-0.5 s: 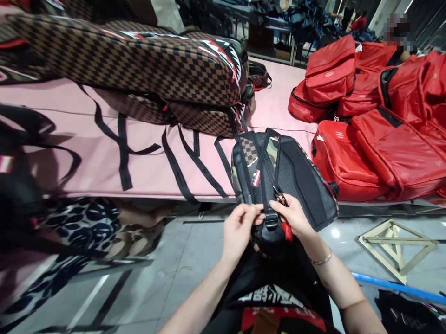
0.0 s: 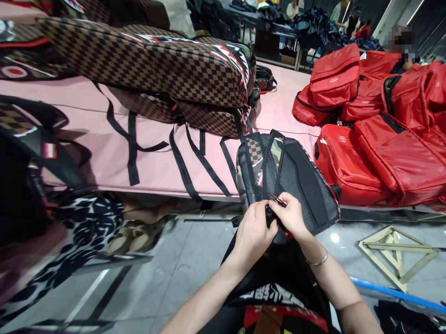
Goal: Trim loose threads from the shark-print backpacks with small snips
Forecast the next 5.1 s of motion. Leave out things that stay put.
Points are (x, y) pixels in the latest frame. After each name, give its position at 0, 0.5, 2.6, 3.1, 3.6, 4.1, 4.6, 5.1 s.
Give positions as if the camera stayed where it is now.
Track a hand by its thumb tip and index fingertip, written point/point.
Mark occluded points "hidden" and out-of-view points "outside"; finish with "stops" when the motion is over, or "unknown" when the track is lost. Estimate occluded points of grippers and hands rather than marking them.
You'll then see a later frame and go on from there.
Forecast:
black backpack with checkered and camo straps: (284, 184) (284, 183) (285, 197) (288, 196) (283, 195) (273, 191) (273, 190) (283, 195)
small snips with red ribbon: (279, 200) (292, 212) (333, 230) (335, 230) (314, 211) (252, 137) (249, 137) hidden
left hand: (271, 220)/(272, 203) (265, 212)/(266, 201) (246, 209)/(242, 200) (242, 152)/(245, 155) (251, 135)/(247, 137) (239, 130)/(241, 135) (234, 131)/(235, 139) (205, 207)/(203, 200)
right hand: (271, 202)/(278, 209) (291, 213)/(292, 206) (335, 231)/(333, 226) (335, 233)/(334, 230) (307, 205)/(308, 201) (252, 140)/(253, 137) (250, 136)/(251, 136) unknown

